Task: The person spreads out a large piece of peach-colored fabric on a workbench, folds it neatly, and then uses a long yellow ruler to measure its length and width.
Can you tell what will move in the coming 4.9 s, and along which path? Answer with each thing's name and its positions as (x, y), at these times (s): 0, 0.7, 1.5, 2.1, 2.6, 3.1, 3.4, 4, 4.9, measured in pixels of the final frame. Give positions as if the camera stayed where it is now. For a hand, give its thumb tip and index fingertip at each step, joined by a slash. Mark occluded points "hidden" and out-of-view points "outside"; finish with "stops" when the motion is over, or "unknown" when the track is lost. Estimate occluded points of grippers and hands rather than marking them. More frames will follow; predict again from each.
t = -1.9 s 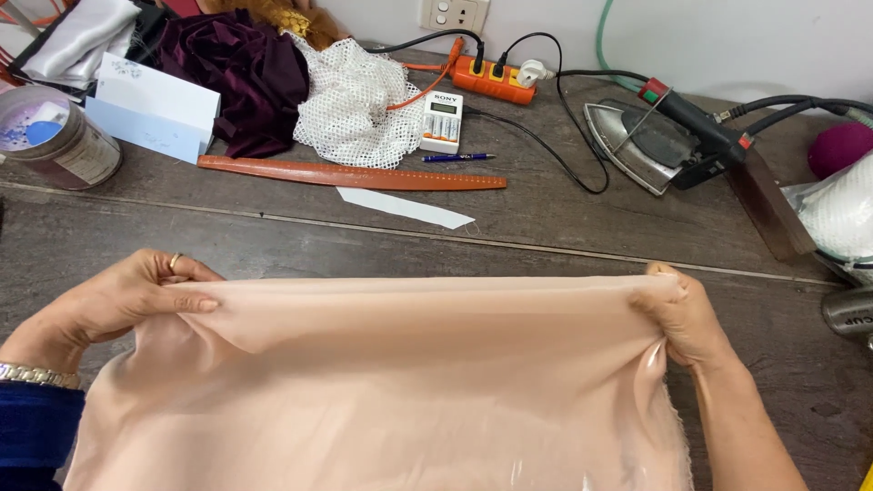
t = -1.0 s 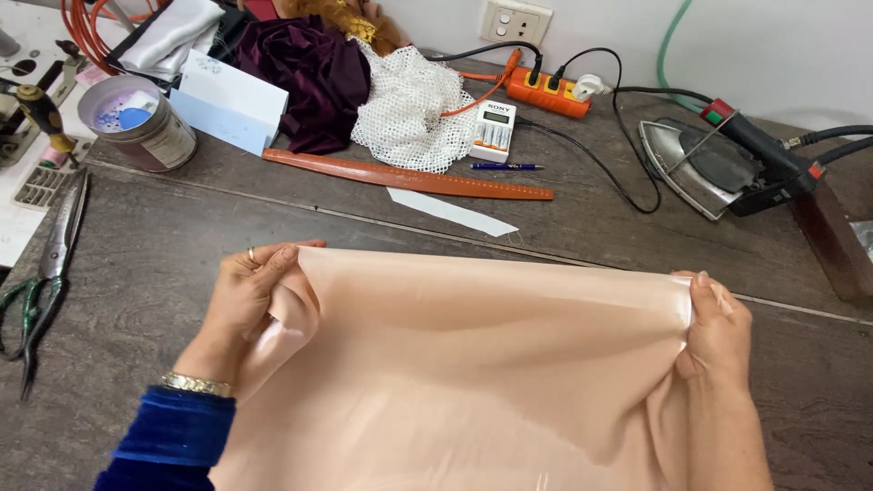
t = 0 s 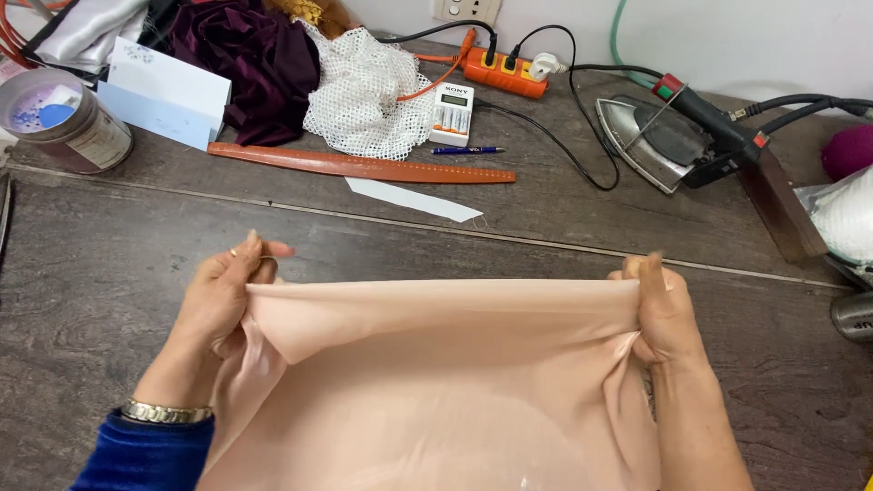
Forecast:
peach satin fabric: (439, 389) (440, 381) (447, 384) (452, 397) (449, 409) (450, 398) (457, 392) (451, 410) (455, 419)
left hand: (250, 235)/(287, 249) (282, 257)/(294, 275) (284, 261)/(293, 281) (295, 250)/(307, 252) (349, 346)/(349, 335) (334, 297)/(301, 311) (335, 284)/(307, 294) (370, 284)/(400, 299) (396, 304)/(392, 306)
right hand: (654, 244)/(637, 292) (610, 257)/(599, 270) (626, 257)/(611, 280) (656, 275)/(636, 318) (657, 276)/(650, 315) (591, 308)/(641, 323) (570, 290)/(605, 319) (542, 279)/(560, 296) (521, 308)/(499, 306)

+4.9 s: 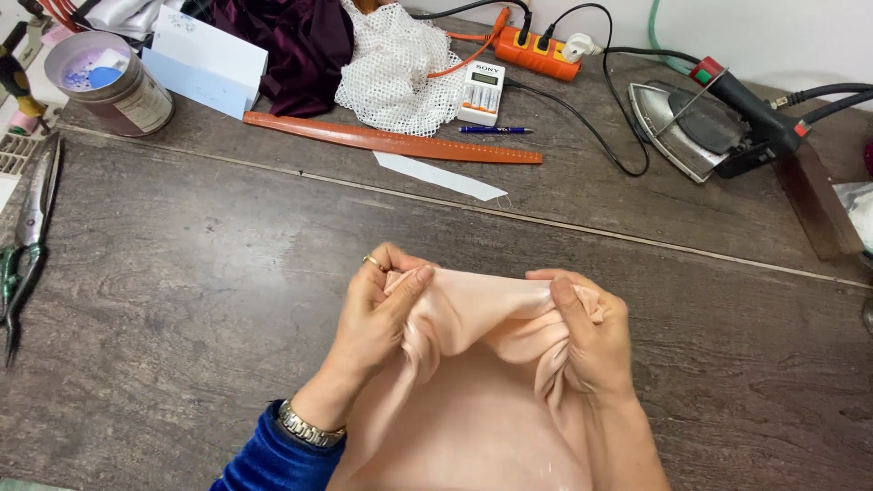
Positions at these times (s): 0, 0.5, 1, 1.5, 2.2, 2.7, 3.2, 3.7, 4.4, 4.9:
peach satin fabric: (477, 382) (477, 428) (472, 441) (457, 461) (441, 476) (439, 474) (433, 488) (430, 485) (441, 473) (444, 466)
left hand: (425, 269)/(420, 271) (483, 331)/(491, 314) (483, 341)/(480, 333) (479, 301)/(491, 343) (469, 293)/(443, 350) (459, 293)/(431, 352) (489, 324)/(481, 378) (479, 314)/(489, 336) (489, 353)/(502, 334) (505, 351)/(502, 343)
right hand: (549, 279)/(526, 277) (559, 295)/(535, 339) (529, 310)/(523, 351) (475, 366)/(524, 415) (439, 403)/(477, 357) (461, 376)/(462, 385) (452, 371)/(450, 376) (470, 341)/(454, 322) (534, 322)/(488, 312) (522, 318)/(489, 301)

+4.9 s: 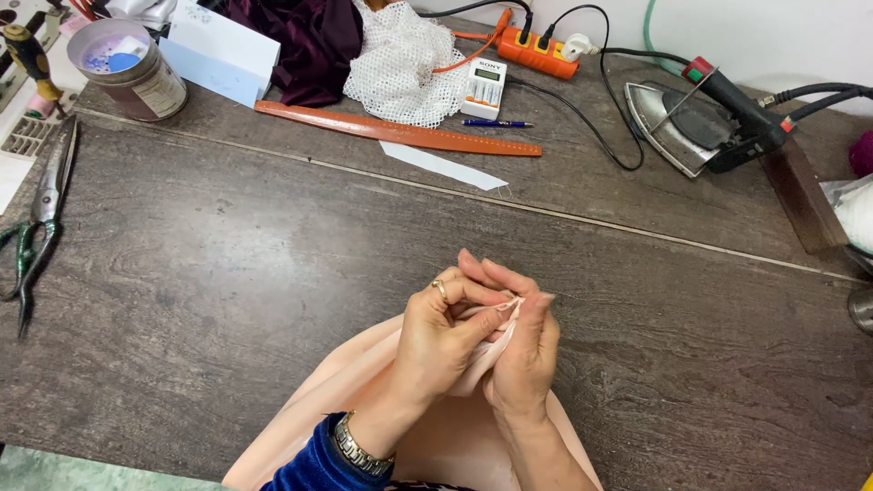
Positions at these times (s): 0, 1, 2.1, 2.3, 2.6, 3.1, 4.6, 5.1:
peach satin fabric: (450, 416) (447, 429) (439, 435) (439, 437) (439, 437) (444, 423) (444, 433) (435, 443)
left hand: (509, 309)/(506, 303) (519, 386)/(505, 304) (495, 380)/(489, 366) (495, 374)/(489, 364) (483, 377)/(476, 376) (473, 367)/(459, 370) (481, 364)/(470, 375) (482, 375)/(499, 357)
right hand: (525, 280)/(493, 268) (572, 278)/(540, 341) (536, 287)/(528, 357) (530, 282)/(516, 345) (536, 288)/(524, 351) (638, 307)/(515, 256) (498, 424)/(479, 271) (433, 368)/(427, 376)

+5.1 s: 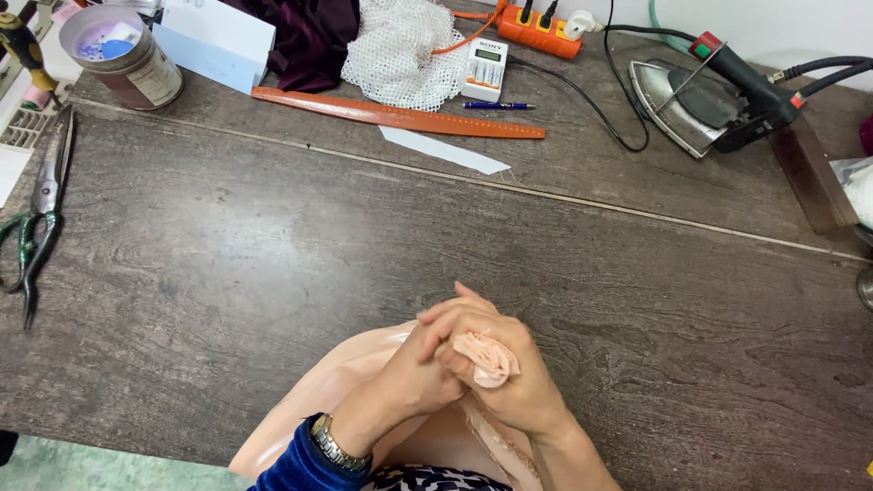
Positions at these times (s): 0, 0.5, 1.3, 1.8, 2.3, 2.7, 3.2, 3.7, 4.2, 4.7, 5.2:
peach satin fabric: (436, 426) (433, 430) (435, 421) (422, 433) (427, 430) (422, 435) (421, 435) (425, 429) (413, 435) (412, 434) (432, 412)
left hand: (484, 358)/(500, 340) (496, 363)/(487, 358) (499, 347)/(457, 367) (484, 398)/(478, 396) (495, 397)/(493, 391) (479, 410)/(498, 385) (478, 410)/(465, 404) (501, 402)/(497, 393) (467, 397)/(464, 400) (491, 409)/(475, 404) (490, 361)/(475, 358)
right hand: (432, 350)/(426, 359) (458, 333)/(440, 376) (560, 398)/(483, 269) (451, 356)/(464, 403) (512, 404)/(431, 319) (454, 383)/(421, 378) (464, 353)/(465, 402) (522, 413)/(467, 273) (442, 350)/(450, 389) (471, 328)/(487, 392) (531, 292)/(474, 276)

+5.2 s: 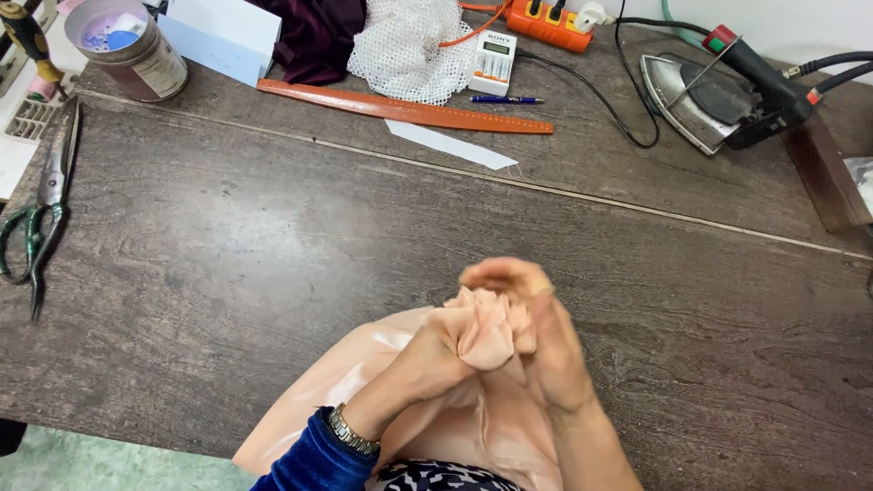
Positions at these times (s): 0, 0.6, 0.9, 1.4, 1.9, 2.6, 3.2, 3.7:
peach satin fabric: (436, 409) (438, 408) (445, 401) (452, 388) (440, 352) (426, 319) (419, 313) (394, 312)
left hand: (495, 359)/(480, 356) (498, 366)/(511, 314) (493, 349)/(484, 270) (483, 345)/(473, 276) (317, 260)/(329, 268) (272, 271)/(272, 290) (269, 305)/(268, 311) (188, 249)/(180, 273)
right hand: (540, 291)/(481, 273) (463, 351)/(467, 312) (479, 331)/(483, 301) (505, 312)/(511, 283) (560, 309)/(572, 296) (593, 293)/(617, 301) (563, 316)/(567, 313) (623, 296)/(622, 325)

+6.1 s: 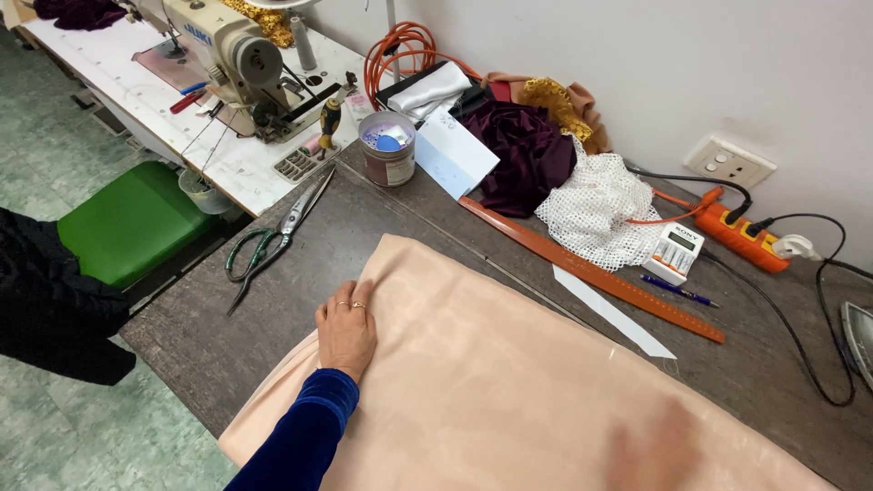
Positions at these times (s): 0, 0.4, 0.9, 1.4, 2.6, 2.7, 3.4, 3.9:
peach satin fabric: (491, 402) (477, 392) (538, 456) stops
green-handled tailor's scissors: (284, 232) (284, 232) (284, 232) (284, 232) (533, 377) (568, 410) outside outside
left hand: (364, 313)/(369, 283) (371, 309)/(369, 282) (329, 283)/(329, 260) (259, 288)/(241, 271) (511, 440)/(506, 473) (545, 475)/outside (455, 440)/(457, 415) (458, 457)/(455, 414)
right hand: (591, 473)/(619, 444) (480, 388)/(504, 349) (479, 388)/(505, 347) (480, 382)/(507, 346) (578, 462)/(531, 394) (574, 467)/(548, 405) outside outside

